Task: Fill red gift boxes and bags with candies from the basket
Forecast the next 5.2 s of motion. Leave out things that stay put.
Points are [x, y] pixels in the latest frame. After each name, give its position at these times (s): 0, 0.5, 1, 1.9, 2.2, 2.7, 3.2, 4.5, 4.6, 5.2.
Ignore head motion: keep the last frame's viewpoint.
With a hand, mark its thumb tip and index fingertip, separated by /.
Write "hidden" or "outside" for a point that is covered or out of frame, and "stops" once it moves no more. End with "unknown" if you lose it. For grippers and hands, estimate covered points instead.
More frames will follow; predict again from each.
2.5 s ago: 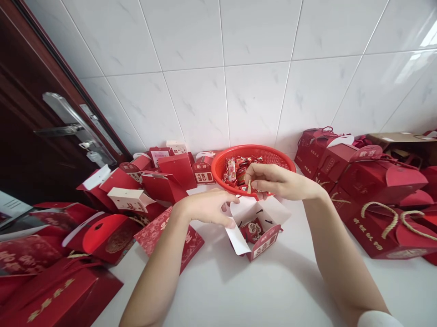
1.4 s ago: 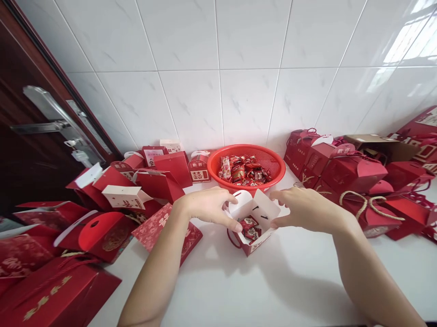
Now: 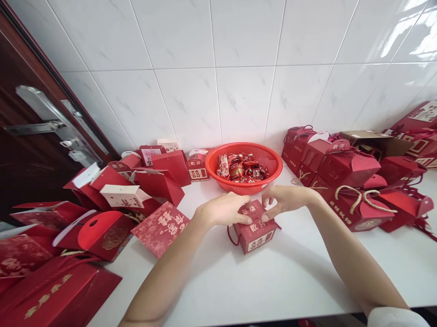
small red gift box with cord handles: [254, 229] [250, 223] [249, 217] [257, 210] [326, 182] [377, 185] [374, 189] stops
red floral gift bag: [162, 231] [162, 231] [162, 231] [162, 231] [162, 231] [162, 231] [162, 231] [162, 231] [162, 231] [172, 237]
left hand: [252, 222]/[242, 215] [246, 217]/[244, 206] [245, 213]/[244, 201] [275, 199]/[278, 168] [247, 174]/[253, 161] [246, 175]/[248, 167] [248, 182]/[252, 175] [191, 158]/[190, 151] [187, 157]/[185, 151] [189, 157]/[192, 154]
right hand: [261, 223]/[266, 211] [263, 216]/[266, 202] [264, 187]/[263, 183] [262, 188]/[264, 192] [378, 140]/[388, 141] [411, 150]/[422, 152] [393, 160]/[401, 163] [268, 199]/[264, 198] [224, 219]/[224, 216] [186, 234]/[203, 233]

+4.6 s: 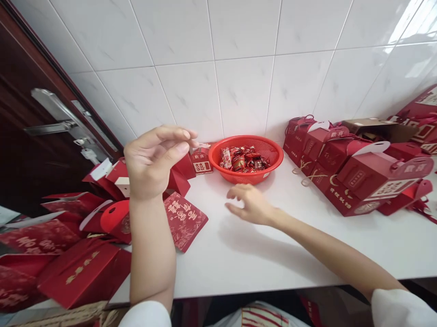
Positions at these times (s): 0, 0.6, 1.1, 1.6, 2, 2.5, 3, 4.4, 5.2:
red floral gift bag: [182, 221] [181, 219] [225, 182] [246, 201] [247, 194] [251, 198] stops
left hand: [192, 143]/[190, 138] [193, 146]/[196, 143] [231, 195]/[228, 179] [235, 178]/[241, 172] [241, 170]/[242, 174] [246, 169]/[251, 168] [249, 180]/[256, 170] [246, 147]/[245, 141] [248, 148]/[244, 142]
right hand: [227, 205]/[228, 202] [194, 219]/[209, 218] [230, 165]/[244, 171] [240, 172]/[252, 169] [251, 167]/[262, 171] [260, 136]/[262, 143] [258, 140]/[259, 145] [250, 140]/[250, 144] [251, 145]/[253, 148]

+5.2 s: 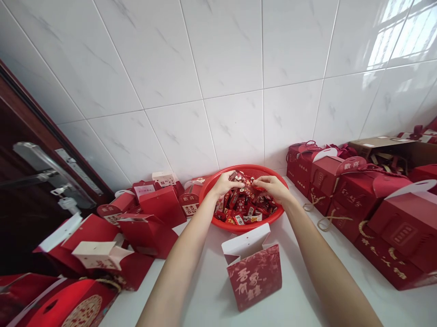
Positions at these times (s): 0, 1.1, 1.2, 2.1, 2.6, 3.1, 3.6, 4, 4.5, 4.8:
handful of red wrapped candies: [253, 184] [258, 178] [259, 177] [263, 178] [263, 178] [262, 178] [258, 181] [264, 175] [265, 174] [258, 173]
long white and red candy packet: hidden hidden hidden [256, 214] [256, 214] [256, 214] [256, 214] [259, 212] [246, 175] [234, 178]
left hand: [247, 186]/[242, 178] [244, 184]/[245, 179] [244, 187]/[248, 181] [236, 227]/[237, 218] [239, 226]/[240, 218] [249, 194]/[251, 190] [258, 189]/[252, 192] [254, 225]/[254, 218] [253, 182]/[245, 182] [244, 183]/[234, 186]
right hand: [249, 183]/[252, 185] [255, 176]/[259, 176] [256, 175]/[260, 175] [258, 177]/[262, 177] [256, 177]/[260, 178] [255, 176]/[259, 179] [252, 185]/[258, 180] [257, 179]/[263, 177] [257, 174]/[261, 173] [249, 173]/[247, 173]

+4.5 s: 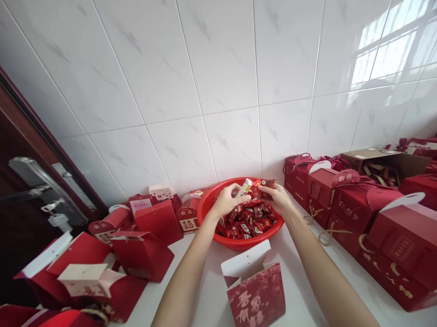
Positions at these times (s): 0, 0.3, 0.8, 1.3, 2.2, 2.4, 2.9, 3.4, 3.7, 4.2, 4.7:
red floral gift bag: [255, 292] [255, 292] [255, 292] [254, 294] [241, 281] [241, 282] [242, 281] [241, 282] [241, 283] [240, 280] [234, 249]
handful of red wrapped candies: [263, 186] [256, 186] [277, 171] [279, 200] [250, 228] [248, 233] [242, 216] [236, 255] [234, 252] hidden hidden
long white and red candy packet: [244, 188] [233, 192] [245, 187] [254, 224] [239, 239] [242, 256] hidden hidden hidden hidden hidden
left hand: [252, 195]/[243, 194] [243, 196]/[233, 199] [232, 214]/[231, 213] [248, 264]/[249, 265] [238, 274]/[240, 242] [238, 274]/[243, 240] [237, 273]/[241, 240] [236, 272]/[242, 241] [236, 273]/[242, 243] [235, 266]/[243, 241] [219, 228]/[216, 194]
right hand: [255, 187]/[259, 185] [248, 186]/[245, 186] [260, 176]/[261, 172] [262, 213]/[260, 202] [246, 236]/[243, 240] [247, 240]/[241, 246] [229, 224]/[235, 225] [236, 243]/[234, 244] [243, 255]/[243, 262] [241, 248]/[238, 251] [242, 223]/[237, 206]

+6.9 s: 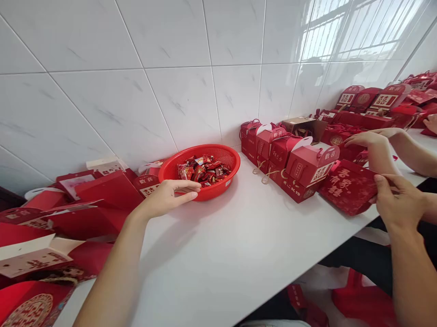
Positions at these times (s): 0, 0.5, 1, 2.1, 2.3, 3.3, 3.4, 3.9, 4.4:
red gift bag with oval window: [92, 221] [92, 221] [92, 221] [96, 220] [135, 213] [203, 221] stops
handful of red wrapped candies: hidden hidden hidden hidden hidden hidden hidden [210, 166] [209, 155]
left hand: [201, 194]/[201, 188] [199, 197]/[204, 190] [125, 193]/[141, 180] [92, 199]/[90, 207] [134, 188]/[125, 198] [204, 203]/[212, 181] [202, 202]/[212, 180] [203, 192]/[209, 185] [194, 166]/[200, 158]

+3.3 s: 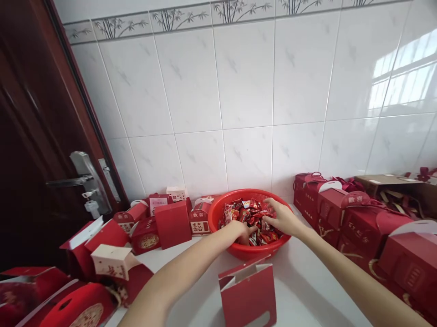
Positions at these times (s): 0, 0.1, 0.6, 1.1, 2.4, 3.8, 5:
handful of red wrapped candies: hidden hidden [258, 212] [260, 201] [262, 194] [259, 201] [274, 201]
left hand: [247, 259]/[258, 231] [245, 257]/[258, 230] [247, 243]/[254, 236] [243, 208]/[250, 202] [244, 204]/[250, 194] [259, 203]/[257, 203] [264, 242]/[274, 228]
right hand: [264, 216]/[260, 204] [258, 224]/[254, 202] [266, 230]/[253, 209] [257, 206]/[258, 206] [261, 200]/[259, 194] [261, 203]/[263, 200] [265, 193]/[271, 196]

